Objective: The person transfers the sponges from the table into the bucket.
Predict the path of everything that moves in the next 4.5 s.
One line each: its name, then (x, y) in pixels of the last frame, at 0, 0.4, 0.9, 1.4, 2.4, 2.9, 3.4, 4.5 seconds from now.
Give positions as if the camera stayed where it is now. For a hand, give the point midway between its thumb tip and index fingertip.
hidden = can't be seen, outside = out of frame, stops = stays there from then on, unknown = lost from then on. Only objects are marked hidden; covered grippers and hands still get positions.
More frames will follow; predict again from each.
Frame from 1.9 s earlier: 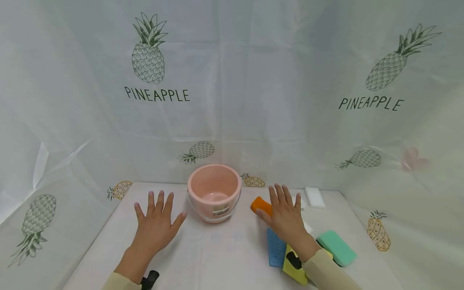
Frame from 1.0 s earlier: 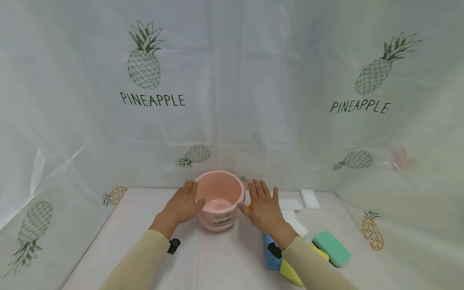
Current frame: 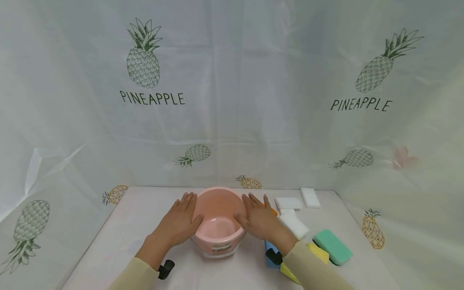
pink plastic bucket: (218, 222) (214, 235) (212, 243) stops
flat lemon-yellow sponge: (289, 268) (289, 268) (289, 268) (289, 268) (289, 268) (289, 268) (289, 268) (291, 250)
left hand: (198, 207) (193, 220) (191, 226) (184, 228) (187, 227) unknown
right hand: (240, 207) (237, 220) (237, 227) (235, 229) (242, 231) (286, 242) (308, 263) (307, 267)

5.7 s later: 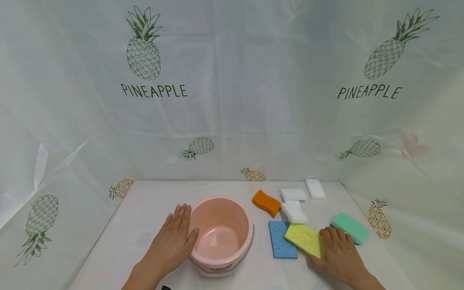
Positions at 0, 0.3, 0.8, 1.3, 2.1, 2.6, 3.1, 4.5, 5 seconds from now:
flat lemon-yellow sponge: (305, 240) (298, 234) (297, 211) (267, 198) (219, 231) (218, 232) (221, 249) stops
right hand: (319, 250) (313, 243) (312, 221) (280, 206) (227, 234) (227, 236) (226, 236) (276, 247) (297, 248)

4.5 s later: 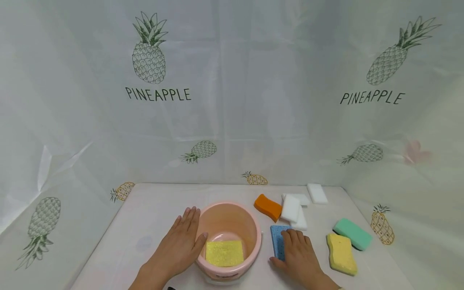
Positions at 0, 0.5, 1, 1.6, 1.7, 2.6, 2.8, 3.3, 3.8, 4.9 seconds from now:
flat blue sponge: (281, 241) (290, 242) (294, 242) (293, 242) (293, 242) (287, 232) (285, 224) (272, 202) (234, 215) (222, 234)
right hand: (279, 251) (300, 253) (305, 251) (304, 256) (304, 256) (299, 241) (298, 232) (285, 208) (245, 221) (227, 237)

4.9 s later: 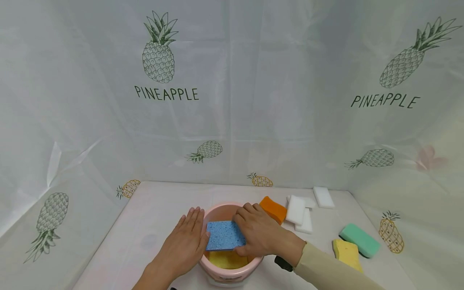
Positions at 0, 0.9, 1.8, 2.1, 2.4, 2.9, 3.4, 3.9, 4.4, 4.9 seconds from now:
flat blue sponge: (227, 235) (232, 252) stops
thick yellow scrub sponge: (348, 256) (348, 256) (348, 256) (346, 254) (345, 253) (348, 256) (348, 256) (344, 253) (330, 246) (320, 231)
right hand: (232, 239) (237, 232) (301, 221) (331, 237) (349, 252) (354, 268) (355, 278) (355, 271) (344, 260) (334, 243)

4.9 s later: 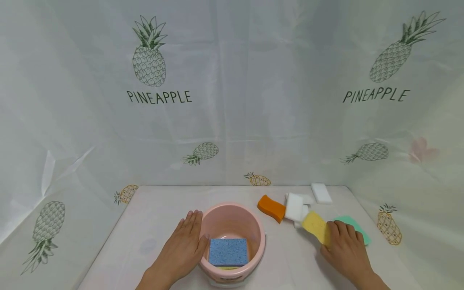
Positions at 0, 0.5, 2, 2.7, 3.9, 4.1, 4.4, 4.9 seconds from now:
thick yellow scrub sponge: (318, 228) (304, 215) (231, 219) (228, 230) (229, 247) stops
right hand: (332, 239) (318, 224) (239, 223) (233, 233) (247, 217) (257, 212) (276, 209) (319, 214)

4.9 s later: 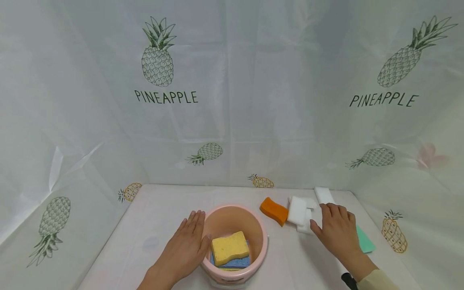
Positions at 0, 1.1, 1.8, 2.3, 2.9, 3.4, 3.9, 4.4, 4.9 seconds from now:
mint green scrub sponge: (363, 240) (352, 234) (353, 235) (347, 227) (330, 212) (305, 203) (266, 206) (239, 218) (232, 228)
right hand: (322, 218) (367, 247) (366, 250) (360, 242) (342, 222) (316, 211) (273, 211) (244, 223) (235, 230)

